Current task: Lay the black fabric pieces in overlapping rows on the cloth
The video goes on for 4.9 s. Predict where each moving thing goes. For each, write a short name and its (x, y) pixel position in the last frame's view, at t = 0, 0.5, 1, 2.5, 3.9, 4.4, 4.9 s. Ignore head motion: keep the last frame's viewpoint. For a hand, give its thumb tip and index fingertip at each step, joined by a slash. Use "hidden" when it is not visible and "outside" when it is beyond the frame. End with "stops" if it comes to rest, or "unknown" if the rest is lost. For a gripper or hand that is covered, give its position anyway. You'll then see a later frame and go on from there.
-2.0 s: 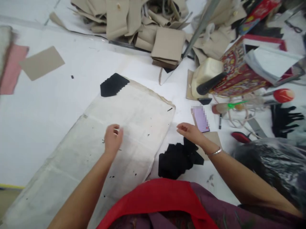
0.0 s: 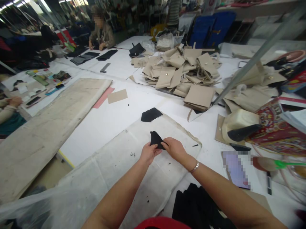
stack of black fabric pieces: (157, 140) (159, 133) (163, 137) (165, 124) (168, 119) stops
left hand: (158, 145)/(157, 143) (157, 133)/(158, 134) (159, 134)/(160, 135) (163, 127)/(163, 125) (167, 122)/(166, 121) stops
right hand: (162, 143)/(165, 146) (159, 140)/(158, 137) (161, 135)/(163, 139) (168, 124)/(169, 125) (173, 119)/(173, 120) stops

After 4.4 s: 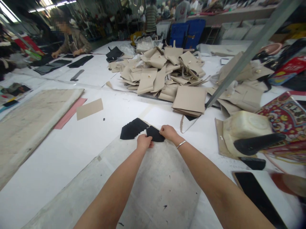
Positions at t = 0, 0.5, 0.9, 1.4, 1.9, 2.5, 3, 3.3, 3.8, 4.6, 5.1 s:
right hand: (161, 132)/(161, 133) (163, 132)/(162, 134) (160, 132)/(160, 131) (159, 133)/(159, 134) (158, 134)/(160, 134) (161, 134)/(161, 135) (159, 136)/(160, 136) (158, 136)/(160, 136) (158, 136)/(159, 136) (160, 136)/(163, 140) (161, 136)/(163, 139)

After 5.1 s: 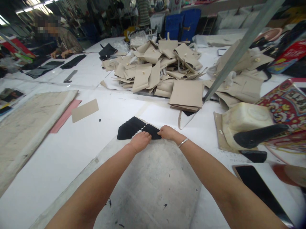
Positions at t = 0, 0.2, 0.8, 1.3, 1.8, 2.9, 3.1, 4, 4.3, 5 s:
left hand: (149, 139)/(149, 139) (148, 138)/(149, 139) (147, 140)/(148, 141) (146, 141)/(148, 141) (146, 142)/(148, 141) (144, 143)/(145, 144) stops
right hand: (158, 133)/(161, 137) (158, 133)/(161, 136) (158, 134)/(161, 136) (158, 134)/(161, 134) (155, 133)/(159, 133) (155, 134)/(158, 133) (154, 134)/(158, 133) (153, 135)/(158, 133) (153, 135)/(158, 133) (149, 133)/(158, 131)

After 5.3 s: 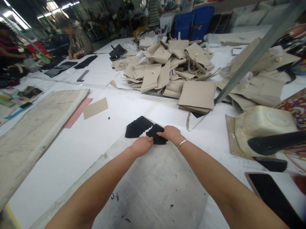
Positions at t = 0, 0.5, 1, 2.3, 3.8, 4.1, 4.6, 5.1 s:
left hand: (150, 144)/(152, 144) (150, 144)/(151, 144) (150, 145)/(151, 144) (148, 147)/(150, 145) (164, 196)/(163, 183) outside outside outside
right hand: (157, 134)/(165, 132) (157, 133)/(166, 132) (157, 133)/(166, 132) (156, 136)/(165, 132) outside outside outside outside

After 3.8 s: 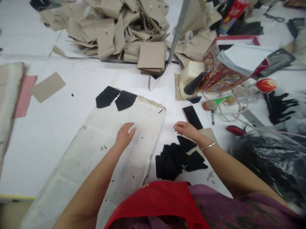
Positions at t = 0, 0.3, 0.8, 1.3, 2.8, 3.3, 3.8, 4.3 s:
stack of black fabric pieces: hidden hidden hidden (170, 172) (101, 212) (98, 200) (95, 189) (91, 186)
left hand: (135, 129)/(135, 125) (158, 173)/(160, 168) (162, 187)/(163, 179) (162, 190)/(162, 182) (76, 221)/(93, 203) (80, 206)/(91, 192) (84, 192)/(92, 181) (78, 191)/(91, 176)
right hand: (174, 129)/(175, 130) (180, 157)/(179, 157) (194, 161)/(194, 154) (184, 166)/(184, 158) (111, 192)/(110, 182) (106, 193)/(101, 185) (104, 191)/(104, 184) (92, 183)/(101, 176)

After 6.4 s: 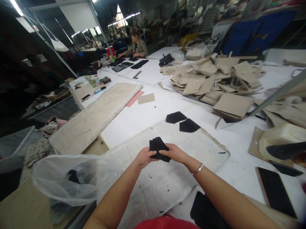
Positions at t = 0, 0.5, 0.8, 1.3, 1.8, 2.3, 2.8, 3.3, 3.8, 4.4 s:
stack of black fabric pieces: (159, 149) (165, 147) (168, 151) (167, 152) (164, 149) (160, 148) (160, 150) (163, 150) (167, 150) (164, 144)
left hand: (158, 152)/(159, 150) (164, 151)/(165, 147) (169, 154)/(169, 149) (167, 148)/(166, 148) (154, 139)/(164, 142) (161, 152)/(161, 148) (161, 153)/(160, 151) (164, 147)/(164, 148) (166, 150)/(166, 149) (166, 148)/(165, 145)
right hand: (160, 152)/(160, 152) (165, 148)/(164, 149) (164, 149)/(165, 152) (164, 148)/(164, 150) (163, 146)/(160, 147) (168, 152)/(168, 155) (168, 159)/(168, 160) (165, 152)/(166, 154) (168, 151)/(170, 152) (168, 147)/(170, 148)

